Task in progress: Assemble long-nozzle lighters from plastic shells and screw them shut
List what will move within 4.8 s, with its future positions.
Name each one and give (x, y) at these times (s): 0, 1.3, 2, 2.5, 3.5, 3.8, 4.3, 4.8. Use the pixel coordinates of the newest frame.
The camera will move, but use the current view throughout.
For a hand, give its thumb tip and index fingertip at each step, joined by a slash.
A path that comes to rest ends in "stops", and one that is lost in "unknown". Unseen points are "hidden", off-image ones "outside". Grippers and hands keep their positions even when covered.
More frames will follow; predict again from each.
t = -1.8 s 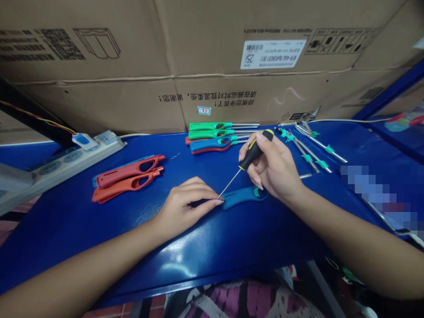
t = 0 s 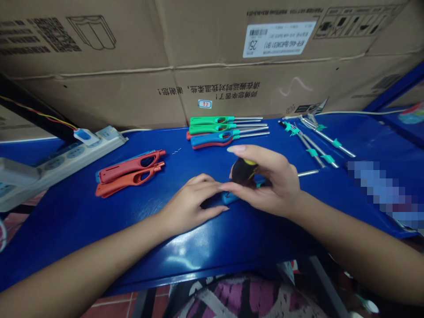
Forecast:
black and yellow screwdriver: (242, 171) (249, 166) (245, 163) (240, 172) (241, 170) (240, 165) (241, 165) (241, 169)
blue long-nozzle lighter: (235, 196) (239, 193) (247, 191) stops
right hand: (225, 189)/(232, 152) (233, 174)/(226, 142) (253, 163)/(228, 140) (245, 174)/(225, 153) (241, 176)/(224, 152) (246, 171)/(224, 142) (249, 170)/(227, 139) (245, 176)/(225, 148)

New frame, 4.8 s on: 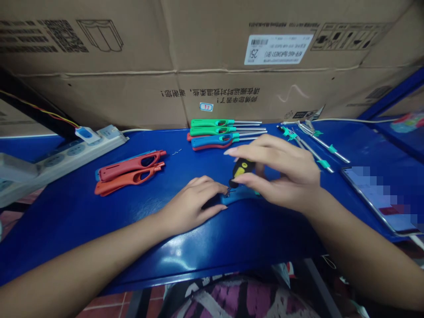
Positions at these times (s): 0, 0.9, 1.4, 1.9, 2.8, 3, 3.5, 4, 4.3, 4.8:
black and yellow screwdriver: (241, 170) (235, 176) (237, 171) (234, 172) (229, 174) (235, 176) (229, 177) (231, 177) (228, 176) (238, 179)
blue long-nozzle lighter: (244, 193) (243, 194) (244, 193) (241, 195) (239, 195) (239, 196) (240, 195) (235, 197) (241, 195) (234, 197)
right hand: (244, 177)/(226, 150) (243, 179)/(220, 162) (245, 173)/(223, 150) (237, 178)/(218, 152) (238, 179)/(213, 157) (235, 179)/(216, 152) (242, 175)/(213, 154) (230, 182)/(215, 168) (238, 175)/(214, 159) (228, 193)/(222, 171)

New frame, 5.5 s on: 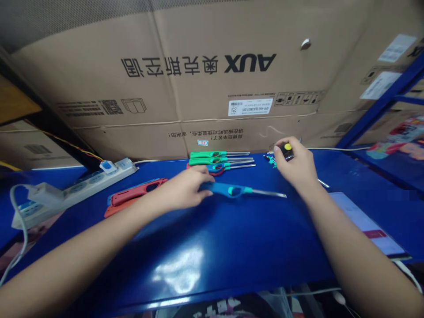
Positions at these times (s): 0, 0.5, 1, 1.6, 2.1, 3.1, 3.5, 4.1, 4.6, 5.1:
black and yellow screwdriver: (288, 152) (268, 166) hidden hidden (274, 170) stops
blue long-nozzle lighter: (232, 190) (216, 150) (216, 181) stops
red lighter shell half: (137, 191) (137, 191) (137, 191) (137, 191) (137, 191) (150, 185) (166, 179) (213, 197) (220, 182) (221, 210)
red lighter shell half: (138, 194) (138, 194) (138, 194) (138, 194) (138, 194) (151, 188) (166, 182) (213, 201) (211, 199) (213, 194)
left hand: (211, 192)/(215, 187) (203, 155)/(204, 151) (200, 186)/(202, 180) (200, 184)/(201, 178) (212, 198)/(208, 173) (154, 192)/(150, 185) (170, 184)/(173, 180) (212, 209)/(215, 195) (208, 208)/(210, 192) (210, 207)/(214, 196)
right hand: (275, 150)/(275, 149) (265, 168)/(260, 168) (275, 180)/(268, 174) (267, 172)/(260, 165) (236, 183)/(232, 167) (235, 184)/(228, 169) (232, 189)/(224, 175) (231, 205)/(233, 203) (243, 182)/(243, 185) (239, 207)/(254, 208)

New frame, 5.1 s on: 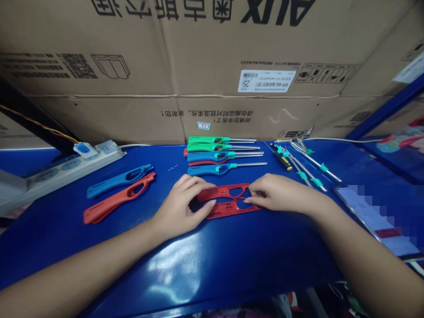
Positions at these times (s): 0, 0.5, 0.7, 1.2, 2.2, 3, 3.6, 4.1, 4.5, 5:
red lighter shell half: (229, 209) (215, 208) stops
red lighter shell half: (222, 192) (224, 191) (210, 190) stops
metal nozzle with green collar and wires: (323, 167) (314, 159) (310, 156) (302, 149) (296, 143) (301, 151) (314, 140) (257, 165) (232, 187) (232, 191)
left hand: (213, 202)/(217, 189) (204, 210)/(223, 199) (203, 206)/(221, 197) (218, 215)/(227, 202) (212, 214)/(221, 204) (212, 213)/(221, 204) (207, 213)/(214, 206) (208, 218)/(213, 206) (207, 206)/(205, 183) (208, 209)/(212, 194)
right hand: (245, 202)/(262, 204) (292, 162)/(294, 161) (294, 168)/(298, 168) (304, 153)/(306, 150) (296, 148)/(296, 147) (300, 163)/(301, 158) (315, 148)/(315, 144) (260, 171)/(257, 169) (238, 190)/(233, 193) (232, 194)/(244, 201)

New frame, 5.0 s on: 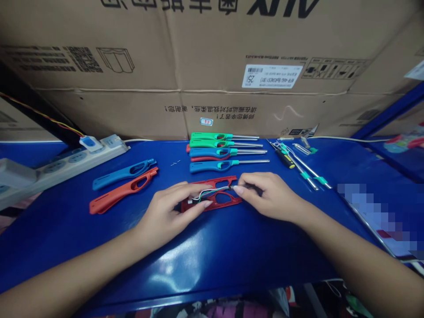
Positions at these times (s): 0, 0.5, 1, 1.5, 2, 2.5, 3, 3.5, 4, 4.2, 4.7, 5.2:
metal nozzle with green collar and wires: (233, 186) (237, 193) (225, 210) (225, 214) (235, 214) (248, 189) (245, 192) (245, 196) (245, 197) (245, 196) (243, 197) (242, 199)
left hand: (210, 203)/(214, 189) (212, 210)/(216, 187) (216, 216)/(223, 211) (216, 219)/(224, 216) (221, 225)/(227, 218) (209, 193)/(209, 206) (208, 201)/(211, 196) (206, 202)/(215, 198) (205, 200)/(212, 197) (206, 199)/(213, 197) (207, 200)/(212, 199) (207, 207)/(213, 201)
right hand: (233, 189)/(245, 197) (231, 195)/(250, 203) (221, 207)/(235, 227) (223, 209)/(232, 225) (219, 221)/(237, 224) (237, 195)/(251, 194) (236, 199)/(249, 195) (237, 203)/(248, 199) (238, 202)/(248, 199) (237, 202)/(248, 199) (244, 196)/(246, 201) (247, 199)/(248, 202)

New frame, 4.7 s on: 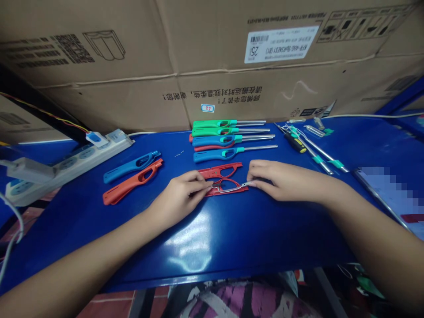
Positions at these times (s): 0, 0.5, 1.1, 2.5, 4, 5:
red lighter shell half: (220, 189) (220, 189) (219, 190) (222, 198) (221, 193) (221, 190)
metal nozzle with green collar and wires: (248, 184) (247, 186) (246, 187) (257, 194) (247, 191) (248, 187)
left hand: (211, 189)/(217, 187) (212, 195)/(218, 189) (213, 196)/(217, 191) (219, 204)/(221, 193) (213, 201)/(221, 192) (210, 204)/(227, 196)
right hand: (250, 184)/(252, 189) (253, 186)/(254, 189) (255, 184)/(257, 193) (230, 193)/(235, 195) (238, 196)/(238, 194) (240, 194)/(244, 192)

